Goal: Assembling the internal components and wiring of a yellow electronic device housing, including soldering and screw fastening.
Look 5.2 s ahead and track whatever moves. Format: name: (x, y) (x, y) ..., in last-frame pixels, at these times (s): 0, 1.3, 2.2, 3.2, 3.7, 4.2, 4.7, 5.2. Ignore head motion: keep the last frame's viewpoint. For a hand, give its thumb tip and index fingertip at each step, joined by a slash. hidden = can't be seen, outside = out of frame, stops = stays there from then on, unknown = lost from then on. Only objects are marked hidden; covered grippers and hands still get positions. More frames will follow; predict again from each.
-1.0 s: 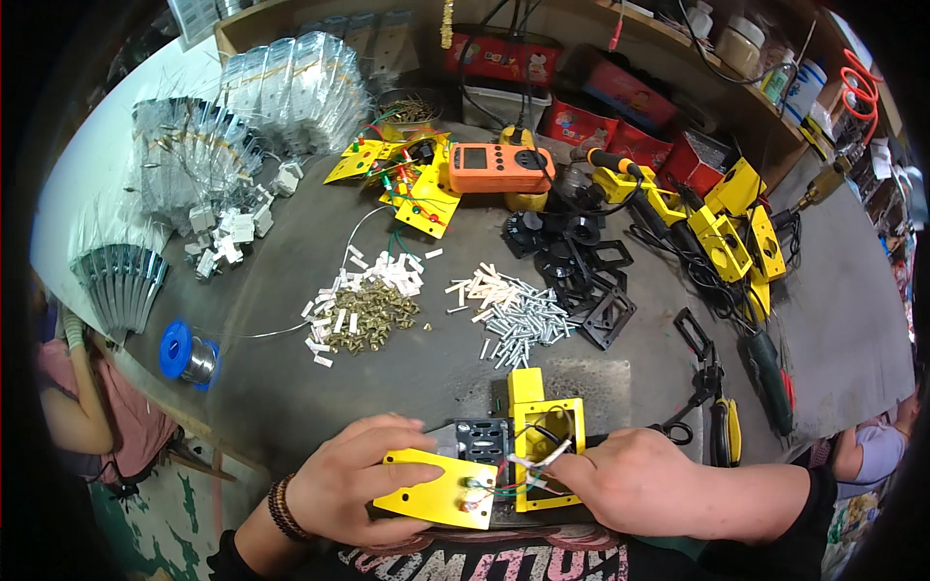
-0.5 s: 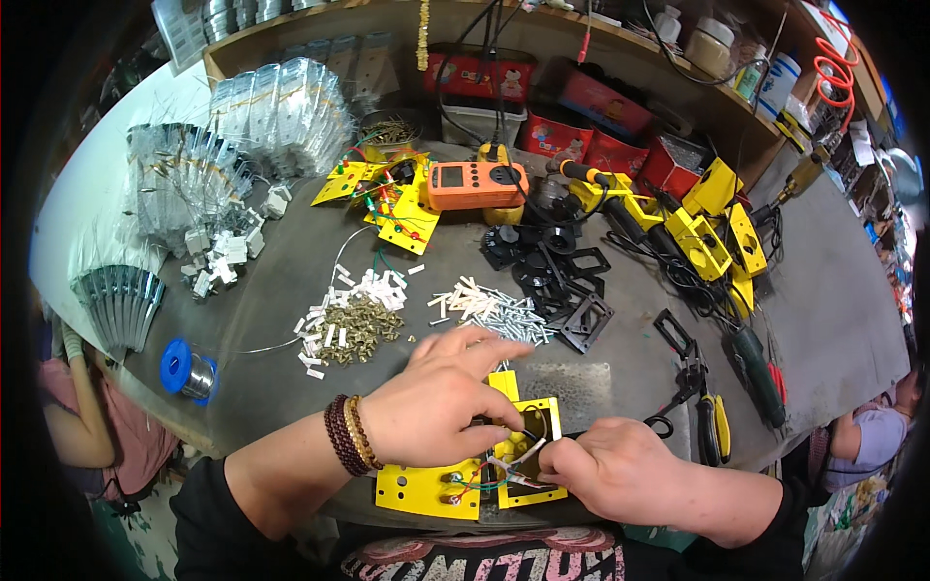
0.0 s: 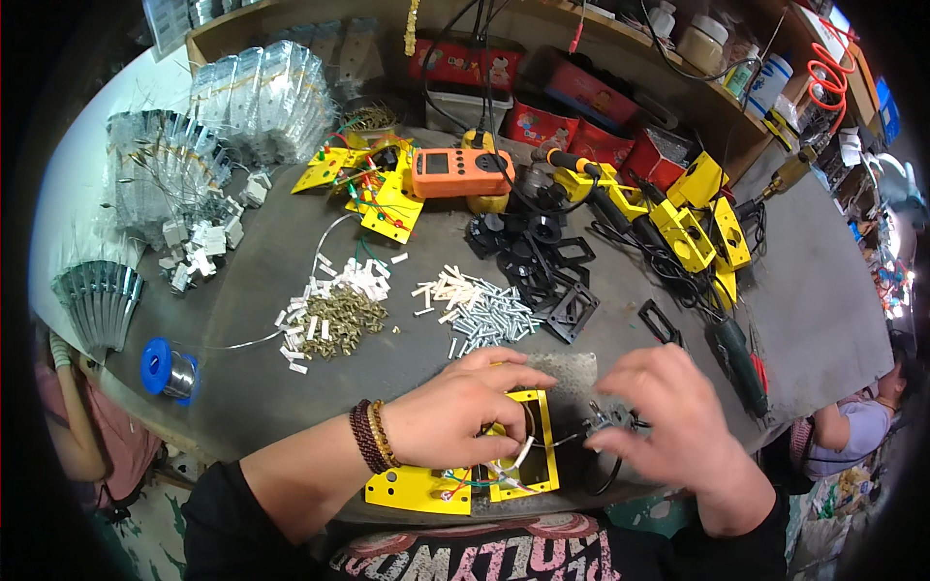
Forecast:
small metal and white switch module: (613, 420) (585, 440) (577, 454) (549, 450) (527, 468) stops
left hand: (508, 452)/(507, 444) (497, 436)/(508, 444) (521, 425)/(517, 429) (528, 425)/(553, 392) (524, 420)/(553, 390) (519, 418)/(530, 416) (518, 424)/(510, 432) (323, 224)/(305, 229)
right hand: (590, 442)/(605, 386) (586, 479)/(576, 421) (589, 476)/(574, 434) (561, 476)/(550, 454) (546, 474)/(537, 451) (547, 486)/(523, 469) (554, 500)/(530, 479) (584, 185)/(590, 147)

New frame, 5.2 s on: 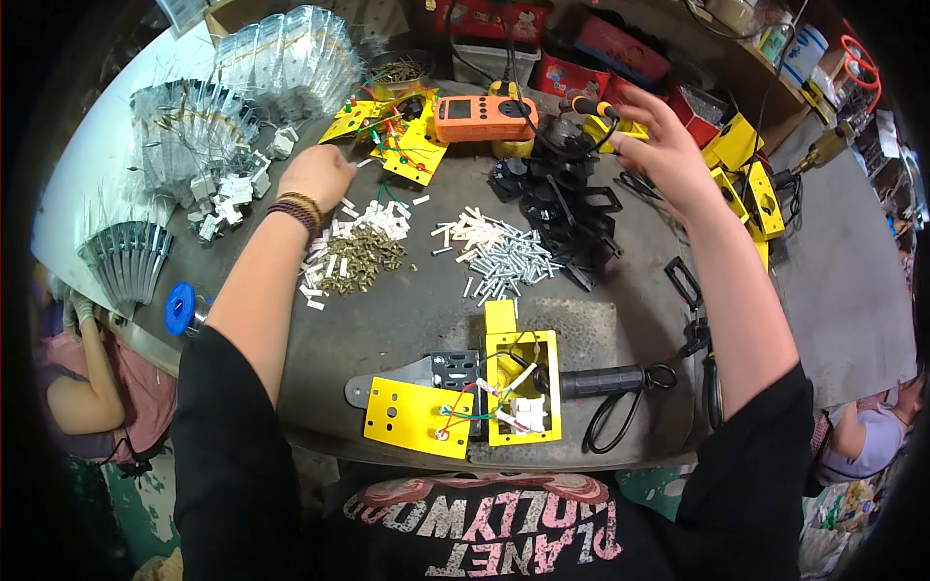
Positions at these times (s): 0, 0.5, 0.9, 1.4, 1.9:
black and yellow soldering iron: (578, 103) (694, 212) (614, 307) stops
strand of solder wire: (355, 164) (438, 429) (475, 457) (503, 411) (510, 410)
left hand: (352, 170)/(334, 175) (422, 423)/(425, 418) (464, 439)/(461, 435) (495, 411)/(476, 406) (503, 413)/(488, 406)
right hand: (611, 130)/(618, 95) (759, 182)/(727, 169) (664, 229)/(637, 243) stops

